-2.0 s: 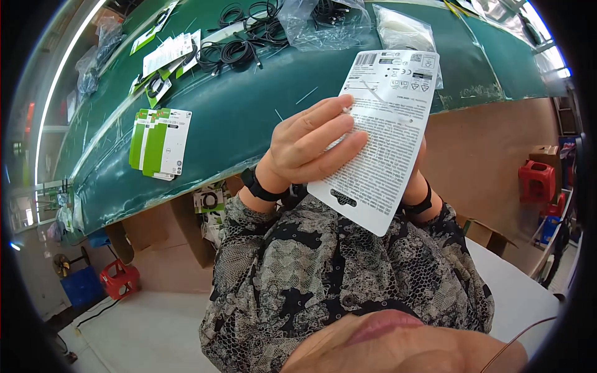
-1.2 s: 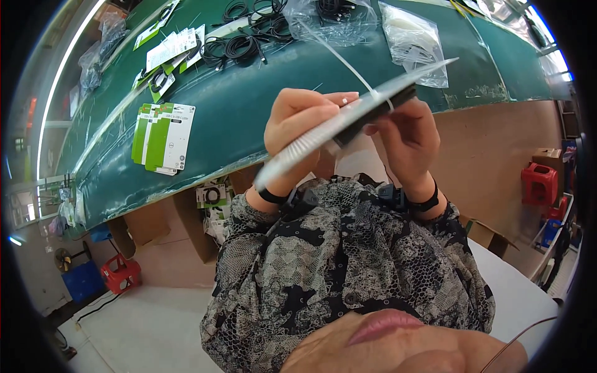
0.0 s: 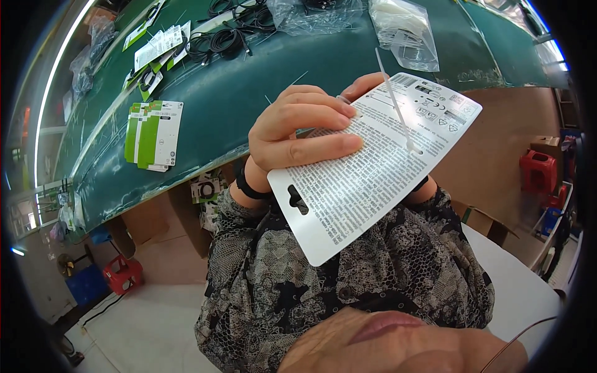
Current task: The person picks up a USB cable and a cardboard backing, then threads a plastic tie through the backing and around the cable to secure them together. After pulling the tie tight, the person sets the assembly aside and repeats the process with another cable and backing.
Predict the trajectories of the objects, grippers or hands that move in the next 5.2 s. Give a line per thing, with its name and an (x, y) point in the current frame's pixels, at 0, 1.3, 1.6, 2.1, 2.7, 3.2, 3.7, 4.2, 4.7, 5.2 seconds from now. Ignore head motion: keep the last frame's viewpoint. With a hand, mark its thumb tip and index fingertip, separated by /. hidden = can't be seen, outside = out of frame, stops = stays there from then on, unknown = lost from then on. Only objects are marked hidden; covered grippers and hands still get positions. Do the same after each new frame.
green and white backing card with coiled black cable attached: (369, 163) (311, 60) (348, 102) (315, 64) (316, 58) (315, 55) (309, 62) (314, 68) (315, 74) (315, 77)
white plastic zip tie: hidden (333, 86) (332, 91) (330, 98) (334, 82) (324, 74) (317, 80) (311, 86) (305, 92) (304, 81)
left hand: (354, 164)/(358, 141) (310, 85)/(291, 66) (331, 110)/(327, 93) (300, 88)/(284, 63) (301, 82)/(294, 64) (301, 71)/(299, 56) (324, 82)/(311, 63) (319, 88)/(315, 74) (315, 91)/(309, 74) (321, 98)/(316, 78)
right hand: (410, 121)/(358, 89) (351, 88)/(341, 75) (352, 95)/(352, 81) (358, 74)/(361, 55) (334, 82)/(331, 71) (359, 54)/(368, 30) (347, 62)/(367, 33) (331, 85)/(327, 65) (340, 77)/(339, 57) (333, 76)/(322, 69)

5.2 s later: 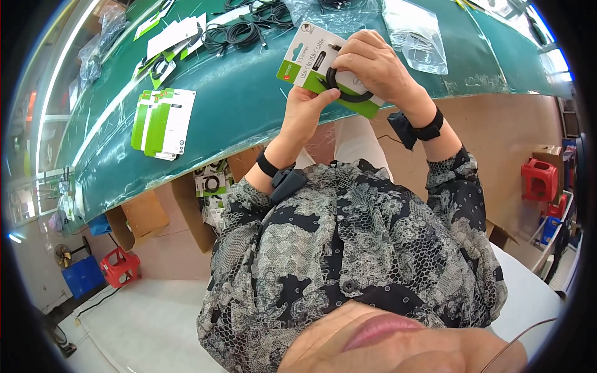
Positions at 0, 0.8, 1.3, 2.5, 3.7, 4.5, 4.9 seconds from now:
green and white backing card with coiled black cable attached: (331, 71) (330, 46) (299, 71) (325, 39) (304, 36) (321, 36) (319, 35)
white plastic zip tie: (320, 75) (318, 61) hidden hidden (331, 55) (308, 47) (300, 45)
white plastic zip tie: hidden hidden hidden (396, 58) (325, 64) hidden hidden
left hand: (335, 91)/(330, 73) (338, 79)/(338, 67) (305, 100)/(304, 86) (329, 64)/(328, 47) (299, 60)/(307, 53) (299, 53)/(330, 53) (303, 50)/(320, 45)
right hand: (348, 70)/(339, 62) (345, 47)/(350, 39) (388, 42)/(387, 36) (404, 64)/(403, 59) (350, 70)/(350, 64) (347, 64)/(346, 58) (345, 59)/(347, 55)

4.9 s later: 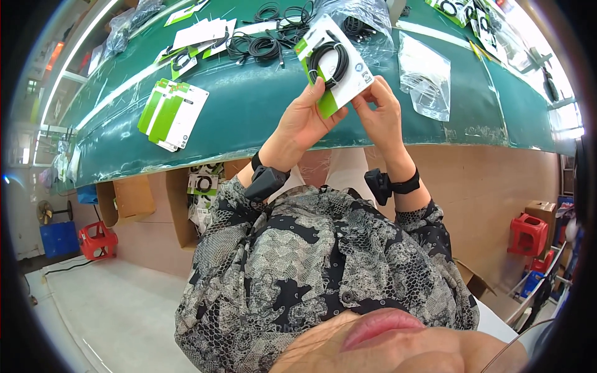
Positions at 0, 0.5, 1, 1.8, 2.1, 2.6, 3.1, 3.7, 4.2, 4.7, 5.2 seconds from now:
green and white backing card with coiled black cable attached: (333, 65) (315, 56) (320, 58) (315, 60) (284, 65) (285, 64) (282, 64) (313, 58) (322, 56) (337, 62) (369, 144)
white plastic zip tie: (313, 72) (291, 63) (298, 65) (315, 72) (323, 76) (316, 78) (315, 78) (310, 68) (305, 60) (291, 50) (302, 97)
white plastic zip tie: hidden hidden hidden hidden (314, 94) (300, 98) hidden hidden (346, 94) stops
left hand: (315, 77)/(333, 75) (305, 70)/(312, 60) (307, 72)/(318, 61) (298, 75)/(317, 73) (282, 82)/(294, 82) (280, 86)/(291, 88) (278, 86)/(290, 87) (299, 78)/(319, 70) (323, 75)/(323, 61) (329, 88)/(319, 72) (346, 119)/(332, 100)
right hand: (351, 93)/(354, 89) (335, 86)/(335, 77) (337, 87)/(337, 78) (342, 92)/(343, 85) (341, 101)/(341, 94) (327, 102)/(322, 94) unknown

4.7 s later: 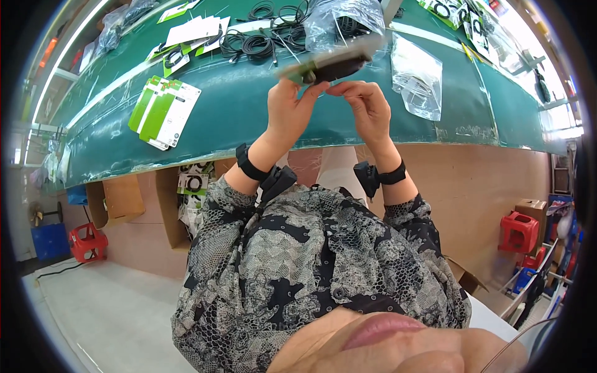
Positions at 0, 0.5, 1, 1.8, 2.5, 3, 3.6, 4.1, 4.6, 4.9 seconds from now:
green and white backing card with coiled black cable attached: (332, 62) (364, 142) (328, 88) (302, 42) (316, 41) (331, 42) (306, 43) (315, 59) (311, 58) (319, 57)
white plastic zip tie: (287, 48) (299, 95) (286, 62) hidden hidden hidden hidden (295, 68) (292, 69) hidden
white plastic zip tie: (341, 94) (341, 95) (342, 96) (325, 69) (324, 69) (325, 70) (327, 83) (327, 89) (326, 87) (333, 90)
left hand: (324, 86)/(314, 71) (341, 117)/(329, 98) (330, 97)/(320, 80) (317, 71)/(305, 58) (319, 74)/(307, 63) (322, 75)/(310, 63) (314, 81)/(305, 63) (317, 86)/(314, 65) (315, 86)/(310, 66) (321, 89)/(315, 70)
right hand: (345, 98)/(343, 90) (386, 153)/(379, 131) (353, 109)/(357, 90) (340, 76)/(339, 70) (337, 75)/(336, 70) (337, 76)/(335, 71) (347, 71)/(352, 60) (337, 85)/(338, 60) (336, 83)/(338, 66) (335, 88)/(337, 76)

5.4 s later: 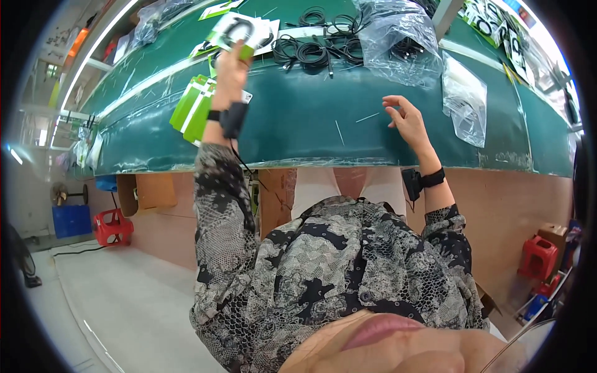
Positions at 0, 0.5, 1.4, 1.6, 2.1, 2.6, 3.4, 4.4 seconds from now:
coiled black USB cable: (312, 56) (321, 55) (388, 106) (400, 139) (408, 146) (389, 117) (392, 127) (392, 137)
left hand: (241, 40)/(244, 42) (311, 67)/(314, 60) (361, 112)/(374, 108) (367, 127)/(369, 119) (378, 132)/(377, 128) (362, 108)/(380, 119) (360, 105)/(380, 117) (367, 116)/(369, 133)
right hand: (389, 106)/(386, 99) (394, 111)/(388, 106) (399, 113)/(380, 100) (408, 134)/(393, 111) (411, 146)/(400, 117) (412, 126)/(399, 107) (413, 121)/(395, 108) (409, 122)/(391, 123)

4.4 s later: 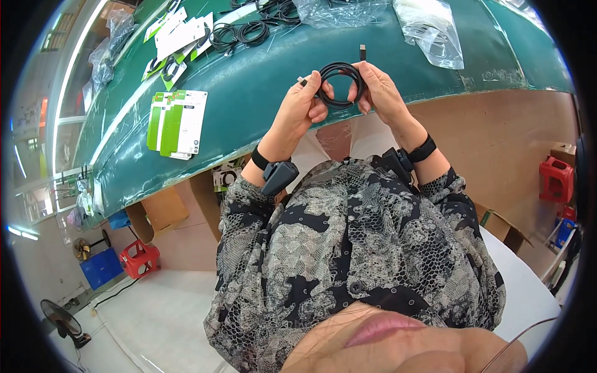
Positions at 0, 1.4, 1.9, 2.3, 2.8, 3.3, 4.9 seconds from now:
coiled black USB cable: (339, 84) (333, 43) (313, 70) (317, 92) (326, 71) (322, 76) (316, 53)
green and white backing card: (186, 123) (186, 123) (186, 123) (186, 123) (187, 119) (182, 115) (279, 56)
left hand: (314, 71)/(323, 88) (319, 73)/(328, 71) (298, 71)/(315, 79) (299, 94)/(306, 106) (187, 125)/(170, 123) (171, 117)/(163, 119) (297, 84)/(299, 72)
right hand: (363, 63)/(346, 70) (339, 61)/(335, 50) (333, 59)/(325, 50) (321, 85)/(323, 89) (331, 62)/(327, 71) (329, 64)/(323, 68) (326, 44)/(325, 48)

